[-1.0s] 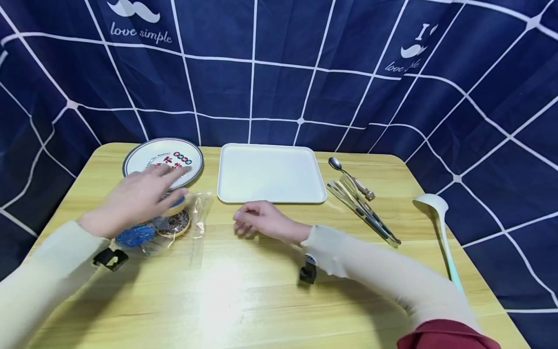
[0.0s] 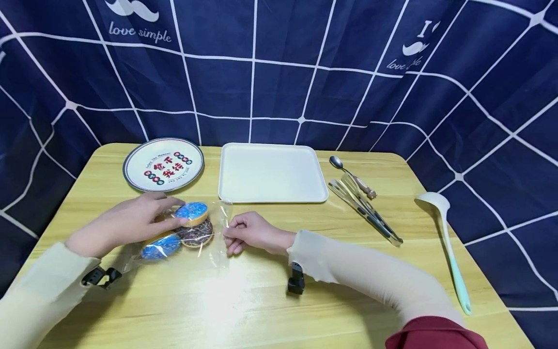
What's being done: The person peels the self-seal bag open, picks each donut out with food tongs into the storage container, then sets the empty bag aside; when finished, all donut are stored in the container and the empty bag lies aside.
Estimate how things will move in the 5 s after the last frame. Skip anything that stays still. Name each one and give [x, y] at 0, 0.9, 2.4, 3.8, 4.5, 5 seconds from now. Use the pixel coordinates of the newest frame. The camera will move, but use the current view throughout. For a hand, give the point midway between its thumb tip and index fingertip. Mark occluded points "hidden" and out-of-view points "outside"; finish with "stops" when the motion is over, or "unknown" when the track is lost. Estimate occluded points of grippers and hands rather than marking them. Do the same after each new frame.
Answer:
clear self-seal plastic bag: [181, 234] [241, 261] [240, 244] stops
blue frosted donut: [192, 213] [251, 232] [248, 217] [256, 219] stops
chocolate sprinkle donut: [196, 233] [253, 254] [252, 237] stops
blue frosted donut: [160, 247] [221, 263] [222, 247] [225, 252] stops
left hand: [192, 215] [252, 234] [240, 209] [266, 215] [269, 218] [270, 219]
right hand: [231, 239] [289, 263] [291, 206] [298, 212] [292, 218] [290, 218]

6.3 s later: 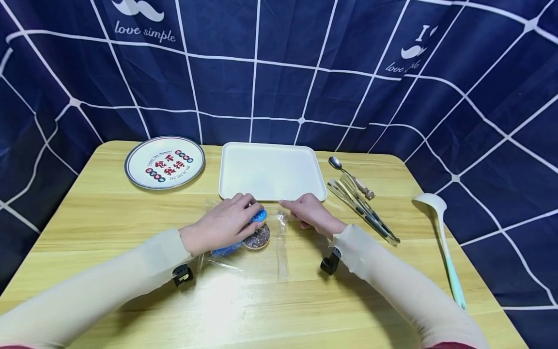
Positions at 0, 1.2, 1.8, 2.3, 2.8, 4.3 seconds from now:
right hand: [296, 210] [306, 214] [297, 224] [302, 225] [306, 229] [302, 240]

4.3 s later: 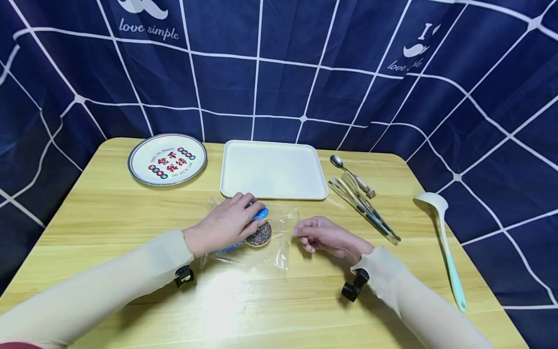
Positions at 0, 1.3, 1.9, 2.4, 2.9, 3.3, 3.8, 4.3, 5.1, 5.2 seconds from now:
left hand: [271, 216] [272, 215] [271, 215] [271, 215] [271, 215] [271, 214] [267, 215] [252, 215] [251, 210] [252, 209]
right hand: [303, 237] [298, 252] [307, 257] [311, 253] [304, 233] [295, 236] stops

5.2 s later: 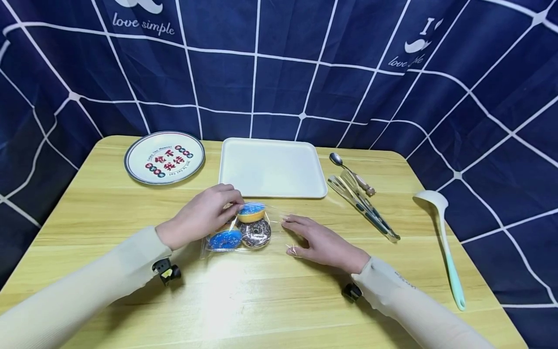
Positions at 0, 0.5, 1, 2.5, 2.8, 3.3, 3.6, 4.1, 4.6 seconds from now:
metal food tongs: [362, 205] [362, 205] [362, 205] [354, 187] [343, 198] [332, 221] [321, 221] [303, 218] [295, 214]
right hand: [293, 238] [293, 235] [307, 227] [365, 197] [360, 205] [348, 224] [337, 223] [320, 221] [313, 221]

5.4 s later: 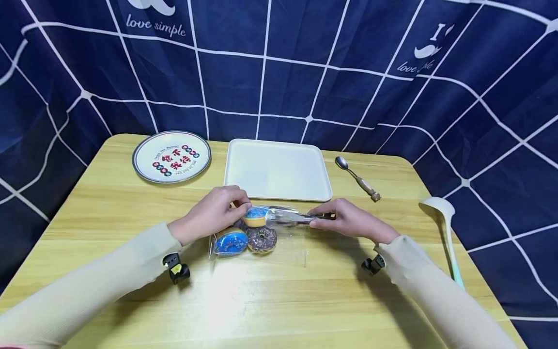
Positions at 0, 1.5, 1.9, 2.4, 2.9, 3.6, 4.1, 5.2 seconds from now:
metal food tongs: [299, 217] [331, 222] [343, 219] [355, 203] [327, 174] [279, 158] [277, 161] [328, 184]
blue frosted donut: [256, 216] [286, 220] [297, 216] [313, 197] [293, 163] [250, 149] stops
right hand: [318, 222] [348, 224] [361, 222] [375, 207] [348, 181] [297, 162] [295, 164] [343, 187]

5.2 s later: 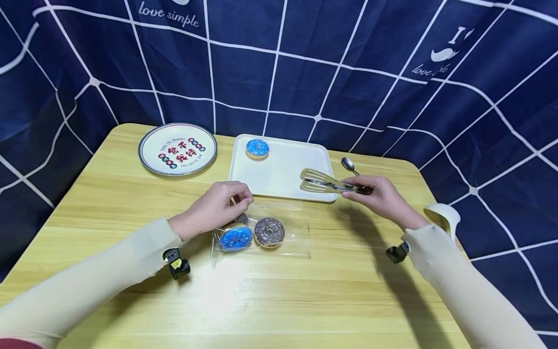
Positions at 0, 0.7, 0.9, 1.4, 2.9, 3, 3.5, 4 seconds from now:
metal food tongs: [336, 185] [344, 224] [334, 228] [317, 224] [307, 228] [309, 226] [332, 221] [366, 209]
chocolate sprinkle donut: [269, 232] [269, 232] [269, 232] [269, 232] [262, 233] [263, 232] [285, 221] [318, 201]
right hand: [351, 189] [359, 227] [348, 231] [332, 228] [325, 228] [326, 228] [351, 223] [386, 216]

